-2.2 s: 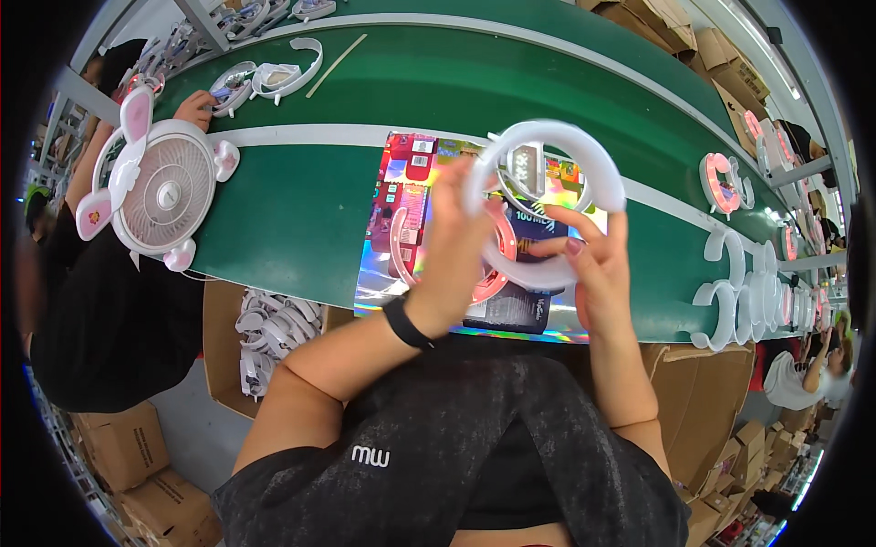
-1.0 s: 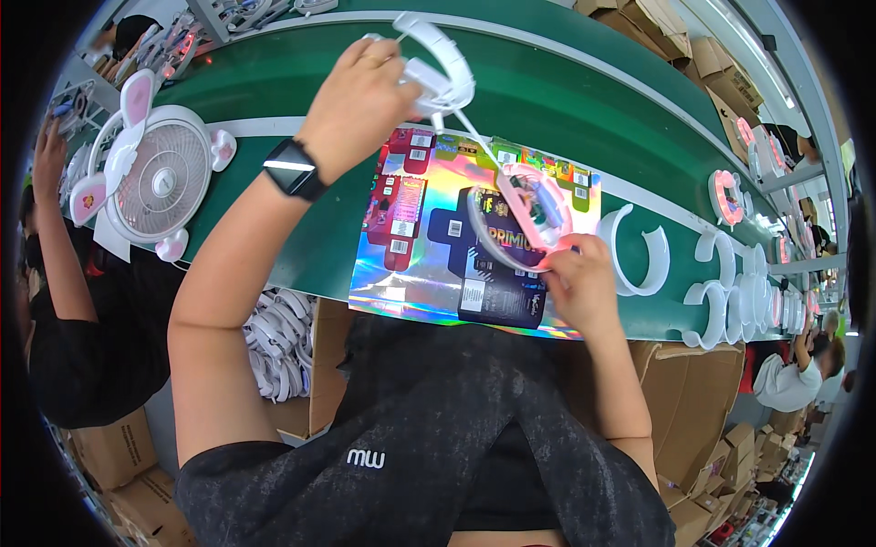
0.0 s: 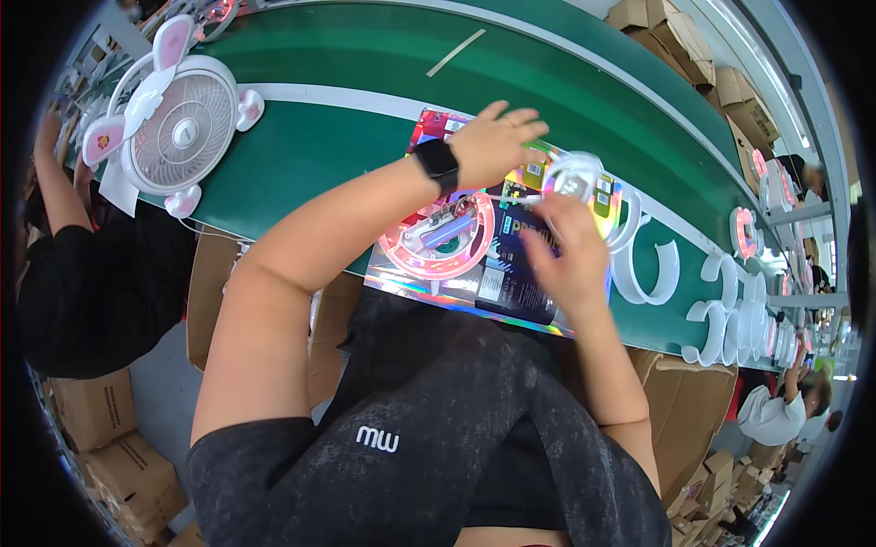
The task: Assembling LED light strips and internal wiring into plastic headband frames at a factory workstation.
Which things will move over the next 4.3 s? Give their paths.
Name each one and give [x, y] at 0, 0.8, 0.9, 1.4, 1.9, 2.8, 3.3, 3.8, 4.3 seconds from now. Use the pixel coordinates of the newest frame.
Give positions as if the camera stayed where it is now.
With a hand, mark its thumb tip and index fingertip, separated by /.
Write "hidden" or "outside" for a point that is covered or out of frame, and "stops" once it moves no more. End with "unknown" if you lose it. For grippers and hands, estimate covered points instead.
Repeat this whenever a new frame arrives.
red-lit LED frame half: [438, 235] [428, 233] [429, 233] [429, 233] [431, 235] [435, 246] [443, 245] [454, 236] [488, 249]
white frame half with display: [582, 191] [592, 214] stops
left hand: [513, 165]/[538, 150] [455, 273]/[465, 225] [451, 265]/[462, 232] [462, 255]/[471, 228] [469, 256]/[473, 239] [463, 245]/[473, 236] [472, 241]/[482, 225] [477, 231]/[491, 210] [501, 224]/[507, 197]
right hand: [524, 243]/[540, 214] [479, 268]/[486, 249] [479, 271]/[486, 252] [483, 267]/[490, 250] [482, 267]/[488, 250] [499, 258]/[491, 243] [504, 254]/[498, 233] [507, 261]/[509, 230] [634, 301]/[646, 285]

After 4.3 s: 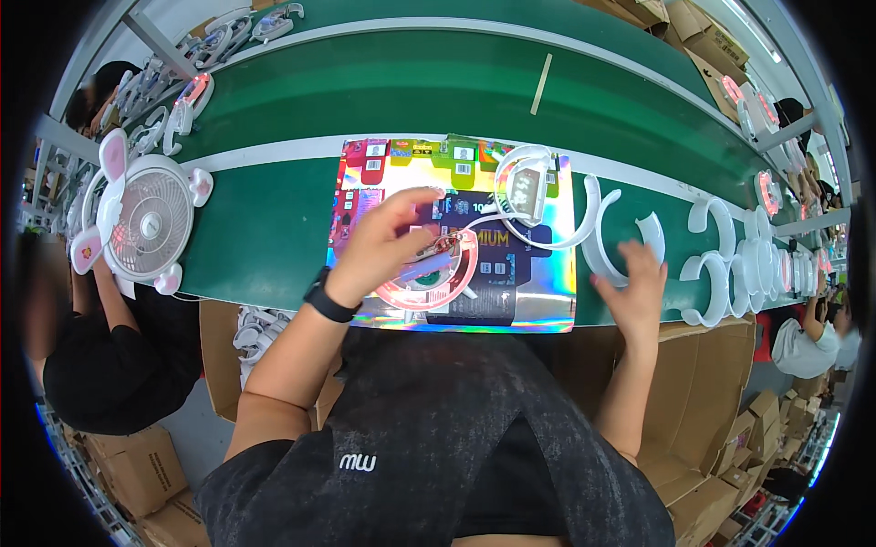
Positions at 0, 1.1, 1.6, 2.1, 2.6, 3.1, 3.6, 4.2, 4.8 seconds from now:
red-lit LED frame half: [427, 265] [428, 260] [453, 262] [452, 272] [462, 288] [463, 291] [460, 284] [467, 296] [476, 299]
translucent C-shaped diffuser cover: [624, 242] [450, 248] [431, 261] [428, 277] [447, 297] [449, 299] [449, 293] [455, 307] [464, 309]
left hand: [432, 238]/[437, 207] [426, 306]/[380, 203] [434, 306]/[403, 218] [416, 320]/[397, 249] [455, 231]/[459, 226] [434, 241]/[438, 237] [425, 213]/[436, 204] [436, 223]/[450, 247] [465, 269]/[453, 243]
right hand: [612, 275]/[621, 254] [482, 303]/[468, 283] [491, 305]/[469, 294] [487, 330]/[475, 304] [500, 267]/[498, 253] [505, 269]/[501, 255] [505, 262]/[502, 247] [511, 273]/[513, 250] [508, 259]/[505, 254]

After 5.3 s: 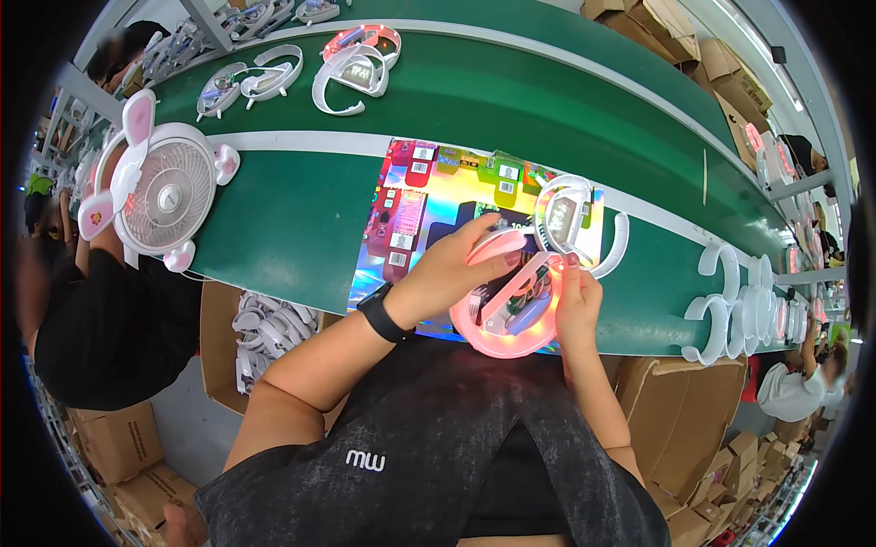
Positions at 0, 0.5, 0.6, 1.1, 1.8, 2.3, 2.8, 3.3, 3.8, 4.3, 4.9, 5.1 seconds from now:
red-lit LED frame half: [512, 294] [522, 282] [523, 279] [534, 288] [549, 302] [552, 292] [581, 287] [596, 288] [576, 270] [502, 246] [369, 87] [363, 89]
white frame half with display: [574, 223] [574, 223] [574, 223] [574, 223] [574, 223] [574, 223] [574, 223] [574, 223] [574, 223] [566, 225] [457, 78] [452, 77]
translucent C-shaped diffuser cover: [502, 301] [511, 285] [511, 282] [525, 292] [541, 315] [542, 305] [571, 298] [584, 299] [565, 278] [491, 254] [361, 95] [356, 97]
left hand: [509, 259]/[494, 222] [492, 285]/[478, 249] [494, 282]/[478, 245] [517, 263]/[495, 220] [528, 256]/[500, 230] [517, 217]/[497, 224] [493, 197]/[499, 222] [510, 236]/[498, 237] [501, 211]/[497, 216] [432, 209]/[443, 210] [334, 78]/[334, 93] [332, 83]/[323, 97]
right hand: [566, 259]/[548, 267] [584, 258]/[559, 257] [587, 257]/[564, 250] [577, 267]/[564, 249] [522, 273]/[541, 249] [531, 234]/[539, 234] [538, 241]/[550, 237] [543, 233]/[554, 240] [564, 206]/[556, 224] [609, 239]/[612, 243] [481, 92]/[497, 92] [491, 112]/[513, 87]

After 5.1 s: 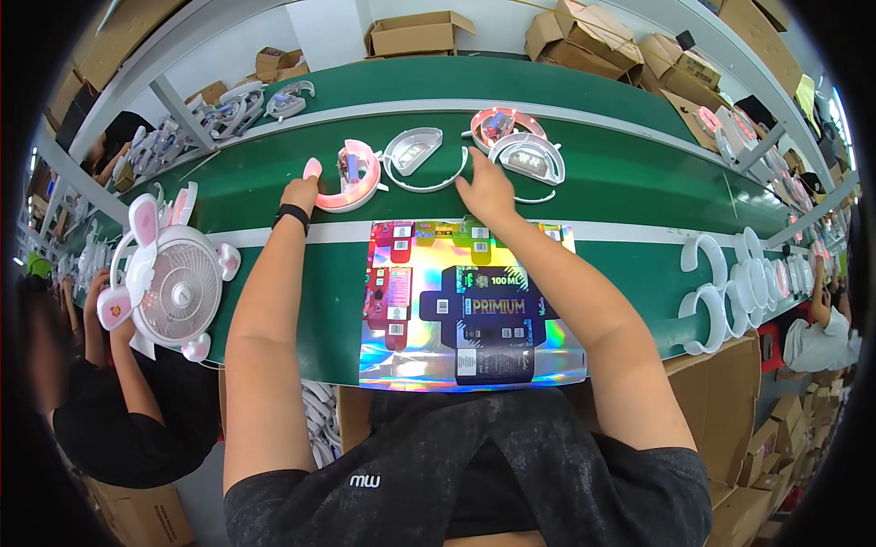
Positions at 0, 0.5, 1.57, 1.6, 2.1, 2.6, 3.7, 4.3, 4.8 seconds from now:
red-lit LED frame half: [346, 176] [443, 189] stops
white frame half with display: [420, 157] [508, 174] stops
translucent C-shaped diffuser cover: [341, 185] [439, 196] stops
red-lit LED frame half: [505, 127] [505, 127] [429, 313] [425, 319] [413, 343] [420, 332] [417, 342] stops
white frame half with display: [527, 164] [562, 159] [566, 317] [558, 314] [540, 290] stops
left hand: [318, 172]/[311, 185] [508, 235]/[510, 228] [445, 367]/[430, 357] [440, 374]/[425, 364] [452, 364]/[452, 335] [449, 364]/[460, 345] [443, 361]/[451, 348] stops
right hand: [462, 180]/[478, 152] [564, 185]/[573, 182] [589, 366]/[593, 359] [588, 356]/[591, 349] [469, 357]/[467, 345] [469, 358]/[470, 352] [459, 367]/[460, 358] [458, 365]/[458, 358] [463, 372]/[459, 359]

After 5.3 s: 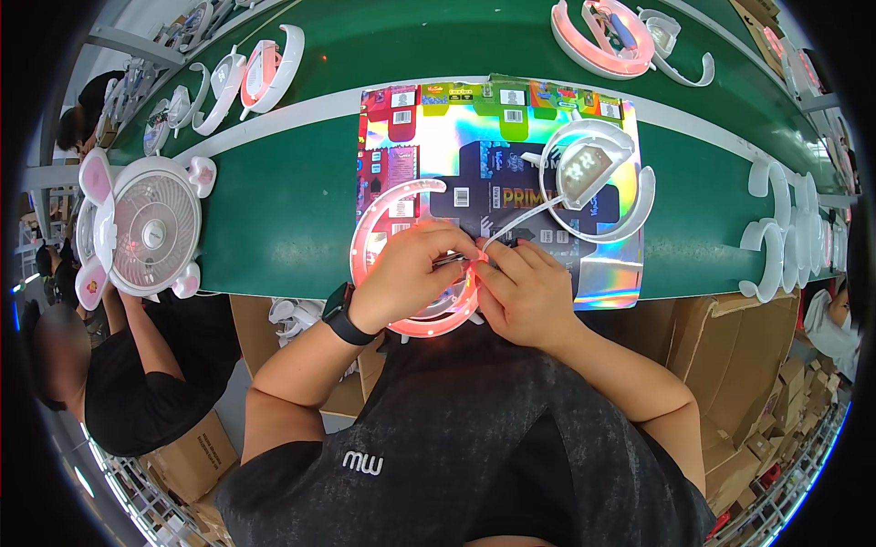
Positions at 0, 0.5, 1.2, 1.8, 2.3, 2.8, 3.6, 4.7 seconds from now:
red-lit LED frame half: [416, 257] [416, 258] [419, 239] [471, 225] [459, 232] [488, 240] [516, 254] [534, 237]
translucent C-shaped diffuser cover: hidden [763, 261] [763, 261] [676, 192] [507, 200] [462, 243] [500, 264] [526, 252]
left hand: [453, 269]/[470, 256] [456, 265]/[469, 258] [451, 236]/[475, 218] [555, 228]/[560, 184] [444, 272]/[406, 167] [474, 280]/[426, 185] [473, 341]/[443, 267] [514, 208]/[516, 188]
right hand: [481, 284]/[480, 261] [486, 287]/[479, 265] [683, 209]/[699, 193] [686, 264]/[684, 245] [563, 282]/[539, 264] [563, 284]/[531, 274] [588, 312]/[560, 293] [584, 268]/[593, 219]

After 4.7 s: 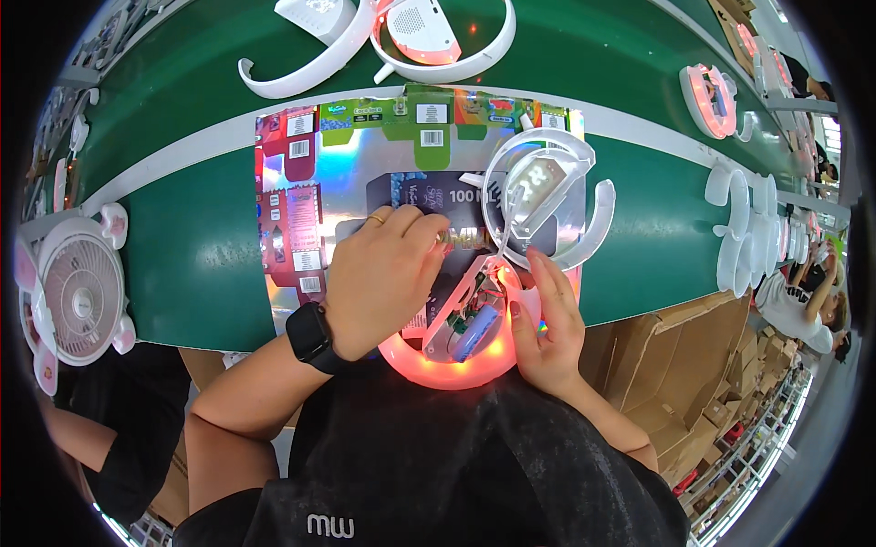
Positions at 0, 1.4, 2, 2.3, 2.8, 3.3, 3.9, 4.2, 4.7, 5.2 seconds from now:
red-lit LED frame half: [458, 312] [464, 372] [708, 149] stops
translucent C-shaped diffuser cover: [449, 335] [442, 378] [700, 153] stops
red-lit LED frame half: [438, 30] [438, 30] [438, 30] [523, 20] [345, 317] [364, 321] [352, 301] [359, 312] [356, 300] [354, 313]
white frame half with display: [312, 38] [312, 38] outside outside [542, 224] [551, 251] [543, 227] stops
left hand: [439, 248]/[440, 225] [420, 171]/[411, 105] [422, 30]/[393, 11] outside [468, 244]/[488, 242] [381, 318]/[358, 252] [412, 349]/[412, 345] [405, 337]/[388, 334] [413, 328]/[408, 296] [397, 328]/[411, 309]
right hand: [520, 305]/[532, 256] [448, 329]/[455, 248] [577, 80]/[607, 28] [506, 53]/[524, 2] [382, 294]/[378, 284] [508, 284]/[495, 265] [441, 335]/[432, 317] [438, 327]/[438, 313] [436, 316]/[436, 307] [431, 317]/[430, 311]

